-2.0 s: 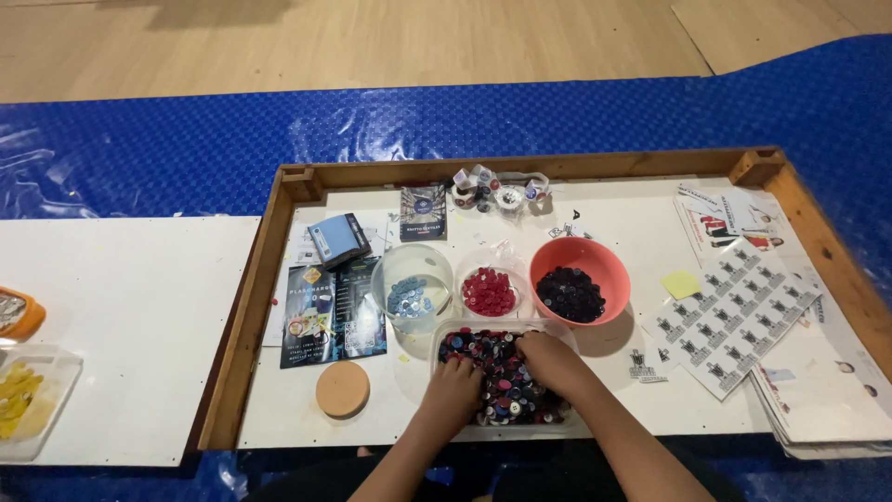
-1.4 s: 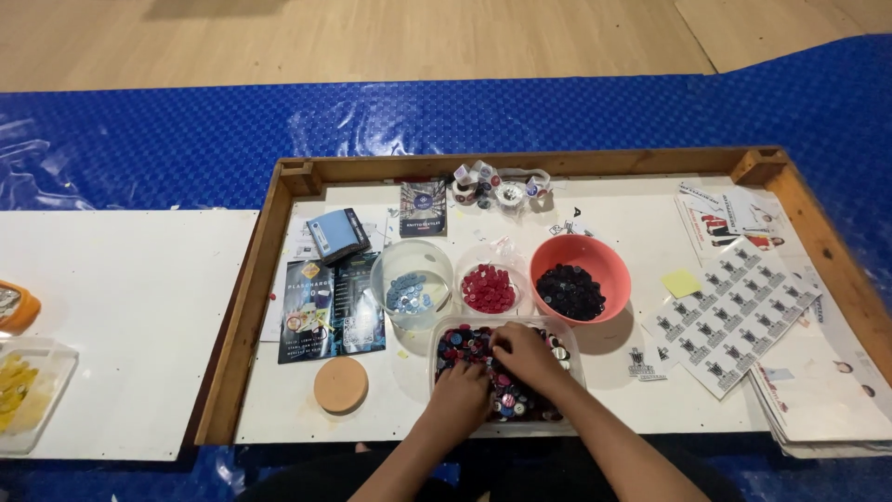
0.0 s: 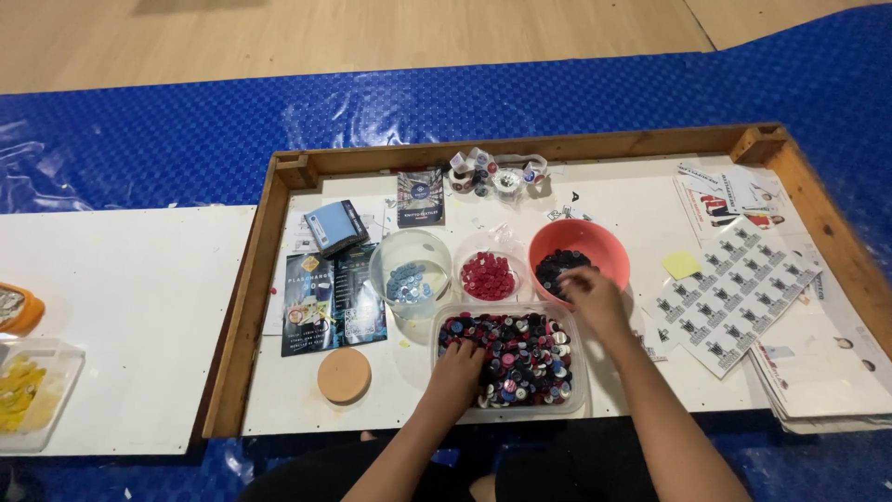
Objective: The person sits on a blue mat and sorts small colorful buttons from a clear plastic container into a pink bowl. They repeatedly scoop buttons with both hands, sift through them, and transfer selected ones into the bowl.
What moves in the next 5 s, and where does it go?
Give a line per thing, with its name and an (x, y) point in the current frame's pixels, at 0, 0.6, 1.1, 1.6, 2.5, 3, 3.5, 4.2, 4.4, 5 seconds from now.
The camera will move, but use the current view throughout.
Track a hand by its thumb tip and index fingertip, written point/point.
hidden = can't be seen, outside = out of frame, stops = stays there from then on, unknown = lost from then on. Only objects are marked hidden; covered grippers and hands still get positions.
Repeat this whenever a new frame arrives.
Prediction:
left hand: (472, 382)/(482, 354) (489, 381)/(480, 350) (481, 358)/(478, 346) (487, 362)/(478, 352) (484, 362)/(487, 359) (490, 381)/(486, 365) (490, 361)/(485, 357) (497, 393)/(503, 357) (494, 388)/(501, 357) (475, 362)/(478, 346)
right hand: (565, 287)/(561, 278) (509, 349)/(505, 327) (518, 363)/(516, 349) (519, 360)/(515, 351) (511, 357)/(506, 343) (511, 347)/(511, 341) (506, 353)/(505, 345) (562, 286)/(560, 278) (578, 280)/(568, 272) (505, 351)/(500, 324)

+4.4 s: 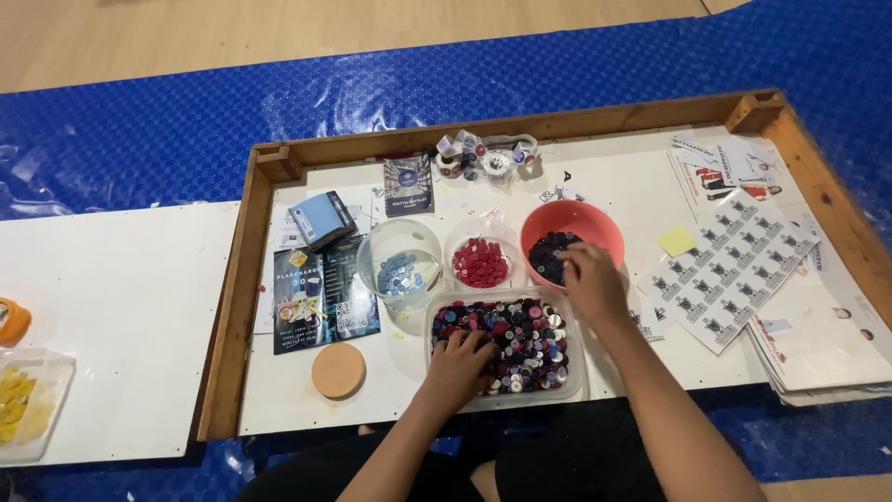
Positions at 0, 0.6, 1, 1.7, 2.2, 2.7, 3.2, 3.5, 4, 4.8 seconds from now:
small dark button: hidden hidden hidden hidden hidden hidden (540, 271) (572, 249) hidden hidden
left hand: (489, 377)/(495, 345) (468, 352)/(471, 335) (486, 375)/(474, 335) (485, 374)/(474, 333) (483, 374)/(474, 334) (485, 375)/(474, 331) (496, 379)/(492, 362) (494, 378)/(492, 360) (468, 365)/(462, 341) (461, 354)/(466, 342)
right hand: (569, 264)/(559, 257) (499, 339)/(493, 312) (516, 357)/(509, 331) (493, 347)/(500, 346) (489, 353)/(489, 355) (501, 347)/(504, 345) (542, 278)/(538, 272) (582, 252)/(573, 240) (519, 360)/(523, 350) (513, 351)/(516, 344)

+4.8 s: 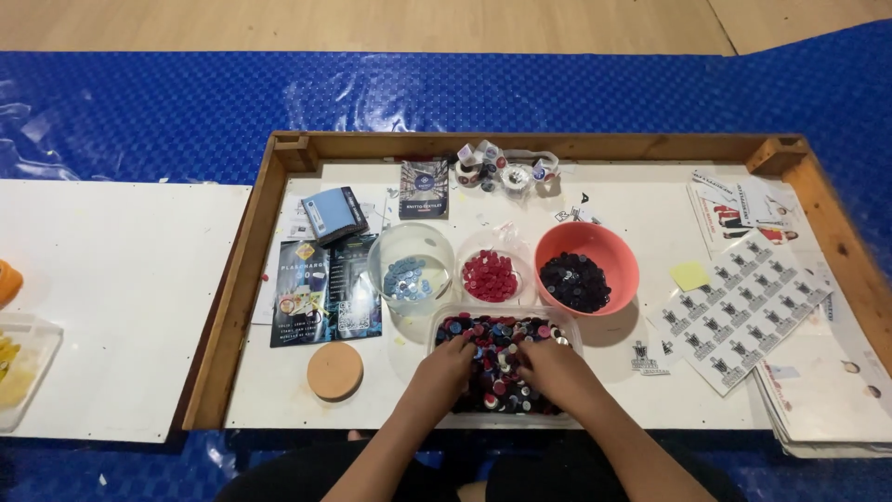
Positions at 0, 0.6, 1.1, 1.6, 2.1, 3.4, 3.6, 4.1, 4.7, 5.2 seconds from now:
left hand: (466, 368)/(473, 356) (476, 385)/(479, 374) (475, 371)/(473, 374) (469, 363)/(471, 357) (455, 381)/(460, 353) (454, 376)/(462, 354) (449, 378)/(459, 359) (446, 372)/(454, 357) (474, 394)/(474, 367) (482, 376)/(493, 355)
right hand: (520, 370)/(523, 364) (510, 387)/(517, 395) (490, 373)/(494, 368) (505, 350)/(500, 346) (493, 408)/(489, 402) (472, 403)/(472, 392) (474, 400)/(473, 391) (477, 386)/(478, 383) (566, 299)/(565, 290) (537, 362)/(535, 351)

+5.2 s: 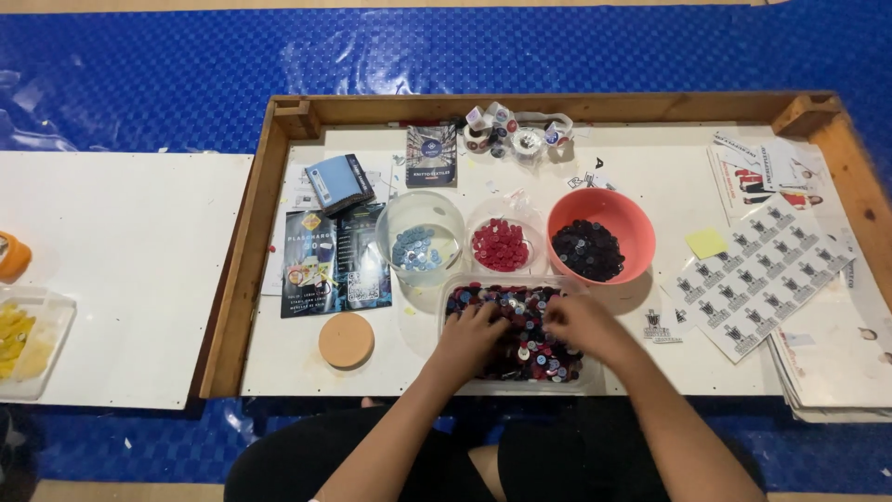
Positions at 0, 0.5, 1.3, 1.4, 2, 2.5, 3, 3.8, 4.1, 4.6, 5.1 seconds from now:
small dark button: hidden hidden hidden hidden (523, 322) (520, 318) (602, 241) hidden hidden hidden hidden
small dark button: hidden hidden hidden hidden hidden hidden hidden hidden hidden (504, 342) (533, 298)
left hand: (492, 346)/(502, 325) (478, 352)/(488, 320) (481, 346)/(491, 332) (482, 344)/(489, 333) (502, 343)/(495, 329) (502, 341)/(493, 329) (482, 377)/(497, 328) (466, 345)/(480, 332) (467, 343)/(479, 332) (471, 352)/(488, 334) (470, 352)/(482, 333)
right hand: (548, 332)/(545, 321) (536, 328)/(538, 319) (511, 347)/(506, 335) (512, 345)/(511, 337) (527, 331)/(523, 326) (522, 324)/(519, 315) (610, 252)/(604, 236) (514, 341)/(518, 334) (506, 353)/(511, 343) (509, 345)/(500, 341) (534, 302)/(530, 302)

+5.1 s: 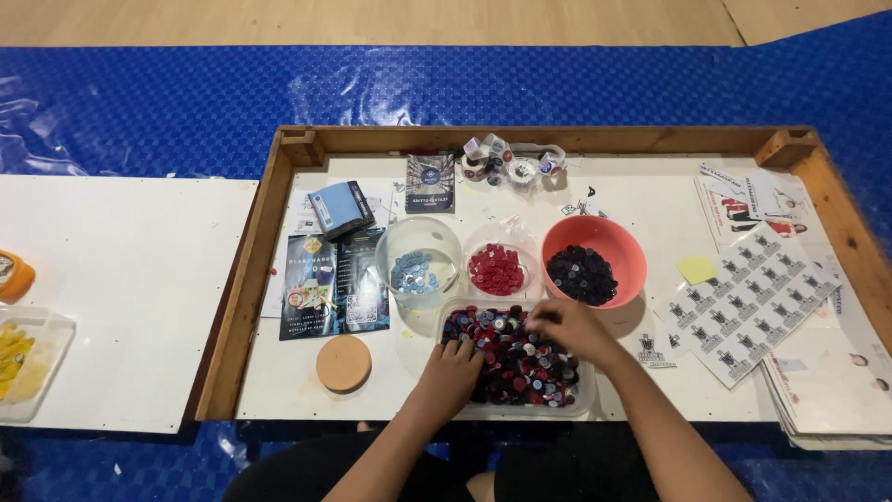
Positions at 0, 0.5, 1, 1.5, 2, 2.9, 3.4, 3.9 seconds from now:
small dark button: hidden hidden hidden hidden hidden (552, 310) (552, 296) (607, 268)
left hand: (467, 376)/(478, 357) (489, 362)/(499, 350) (482, 357)/(485, 350) (474, 367)/(478, 359) (484, 376)/(503, 355) (502, 393)/(498, 385) (498, 391)/(496, 371) (496, 391)/(495, 369)
right hand: (530, 326)/(525, 326) (550, 300)/(545, 295) (525, 322)/(528, 314) (511, 355)/(509, 355) (578, 293)/(575, 281) (553, 317)/(549, 311) (560, 303)/(554, 300) (617, 275)/(607, 259)

